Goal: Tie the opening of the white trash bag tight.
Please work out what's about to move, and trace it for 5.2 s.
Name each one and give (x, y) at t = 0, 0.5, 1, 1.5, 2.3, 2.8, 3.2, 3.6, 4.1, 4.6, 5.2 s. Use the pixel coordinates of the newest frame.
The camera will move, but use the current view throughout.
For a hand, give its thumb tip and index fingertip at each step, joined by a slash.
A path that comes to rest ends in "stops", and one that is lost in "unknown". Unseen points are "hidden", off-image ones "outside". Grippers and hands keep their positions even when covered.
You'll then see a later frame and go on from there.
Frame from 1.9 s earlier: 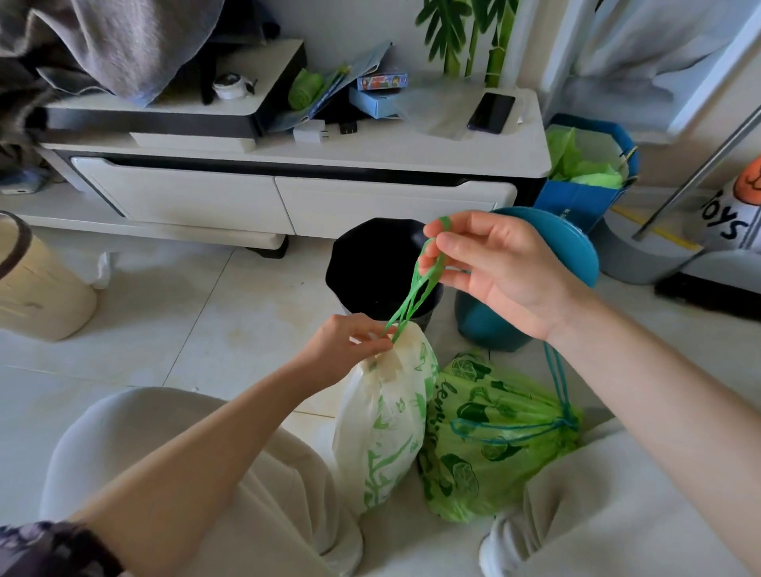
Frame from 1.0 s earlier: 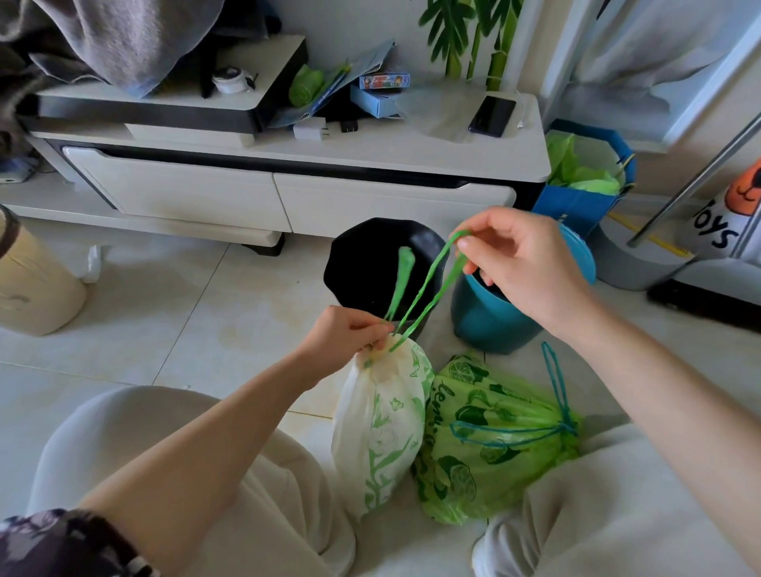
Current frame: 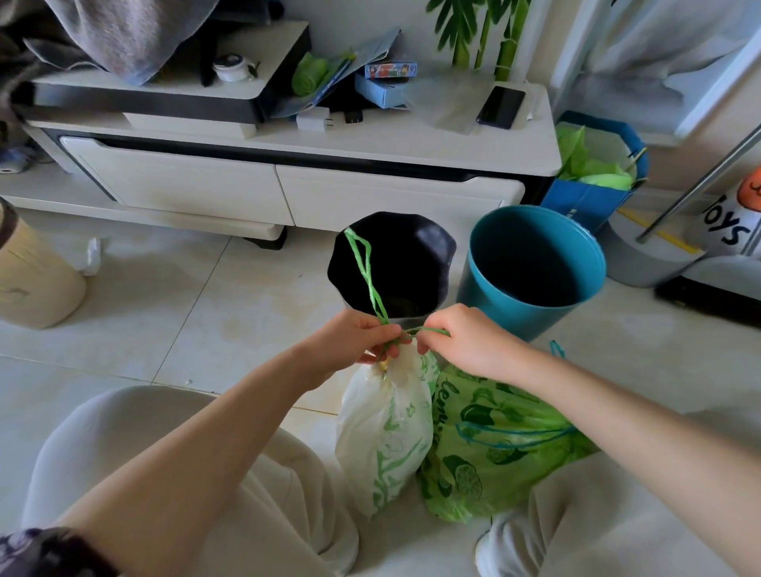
left hand: (400, 331)/(406, 352) (403, 338)/(409, 350) (399, 364)/(406, 360) (398, 347)/(402, 344) (401, 337)/(388, 346) (390, 342)/(390, 343) (382, 338)/(386, 338) (376, 347)/(379, 348) (297, 267)/(311, 270) (401, 277)/(418, 282) (435, 308)/(441, 300)
right hand: (414, 332)/(421, 354) (417, 334)/(408, 338) (405, 363)/(401, 357) (401, 362)/(406, 358) (402, 357)/(387, 349) (407, 329)/(407, 343) (417, 318)/(423, 339) (456, 288)/(484, 306) (468, 292)/(474, 309) (444, 275)/(417, 282) (527, 328)/(513, 336)

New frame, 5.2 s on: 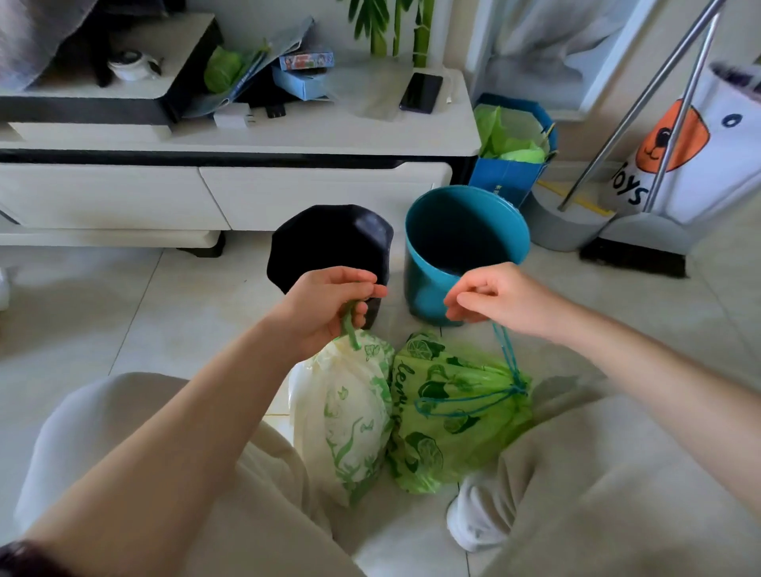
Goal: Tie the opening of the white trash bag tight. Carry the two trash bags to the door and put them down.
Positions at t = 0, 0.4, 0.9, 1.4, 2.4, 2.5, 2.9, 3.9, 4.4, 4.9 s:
white trash bag with green print: (342, 416) (352, 418) (347, 418) (342, 418) (363, 335) (366, 321) (386, 279) hidden hidden hidden
green lemon-print trash bag: (454, 410) (454, 410) (461, 415) (458, 414) (449, 348) (450, 338) (464, 300) hidden hidden hidden
left hand: (370, 290)/(375, 283) (393, 312)/(399, 307) (380, 310)/(387, 304) (375, 314)/(380, 308) (415, 208)/(422, 214) (417, 211)/(422, 216) (418, 224)/(427, 223) unknown
right hand: (458, 299)/(446, 307) (505, 353)/(529, 360) (465, 365)/(461, 370) (473, 430)/(469, 413) (429, 222)/(446, 218) (428, 224)/(443, 221) (466, 226)/(471, 218) unknown

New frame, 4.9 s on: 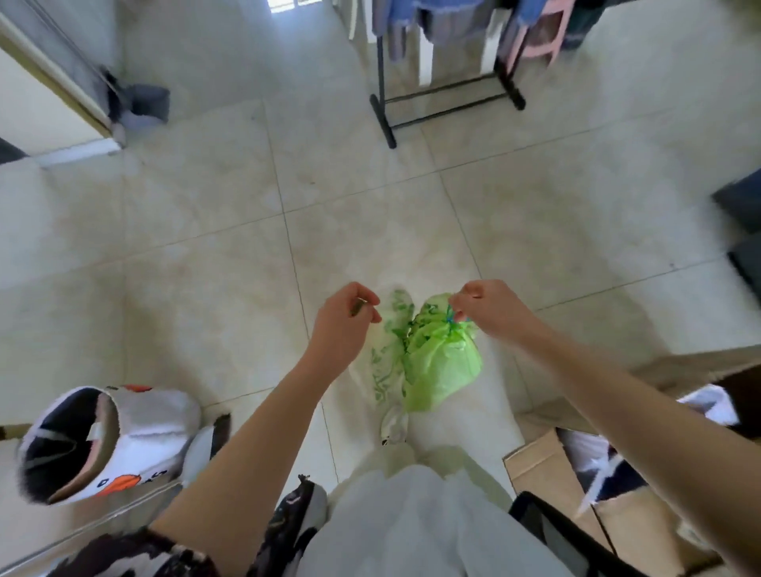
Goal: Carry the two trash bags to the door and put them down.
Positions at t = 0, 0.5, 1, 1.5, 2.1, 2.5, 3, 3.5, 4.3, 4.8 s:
white trash bag with green print: (382, 355) (524, 243) (633, 138) (714, 44) outside outside outside outside outside outside
green lemon-print trash bag: (440, 357) (577, 269) (679, 169) (743, 81) outside outside outside outside outside outside
left hand: (359, 313)/(376, 307) (528, 177)/(541, 177) (649, 89)/(658, 89) (749, 7)/(758, 5) outside outside outside outside outside outside
right hand: (452, 299)/(453, 313) (618, 221)/(612, 228) (719, 130)/(715, 128) outside outside outside outside outside outside outside

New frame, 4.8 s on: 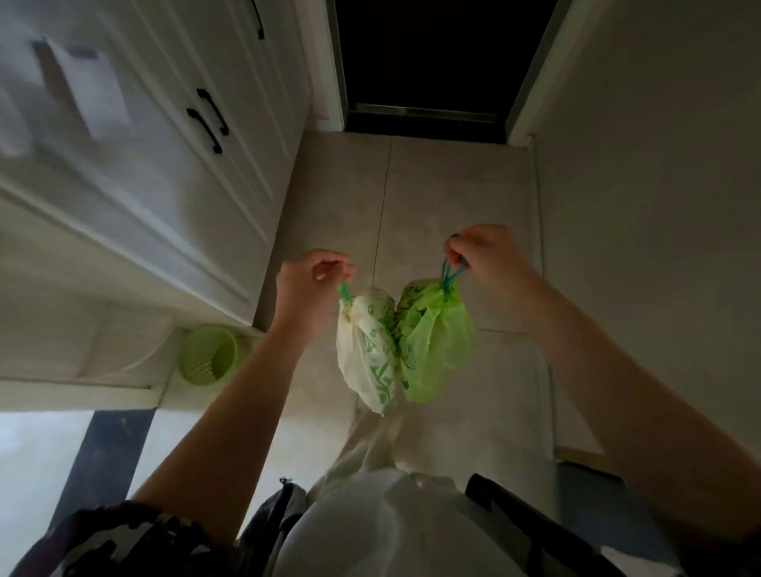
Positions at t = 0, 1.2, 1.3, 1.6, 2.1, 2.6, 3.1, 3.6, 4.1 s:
white trash bag with green print: (367, 349) (377, 13) outside outside outside outside (344, 32) (335, 41) (337, 49)
green lemon-print trash bag: (433, 339) (414, 1) outside outside outside outside (371, 9) (365, 26) (360, 49)
left hand: (340, 267)/(351, 262) outside outside outside outside outside (321, 20)/(320, 26) (316, 32)/(316, 36) (320, 39)/(319, 43)
right hand: (453, 248)/(450, 264) outside outside outside outside outside outside (354, 4)/(357, 10) (350, 31)/(351, 35)

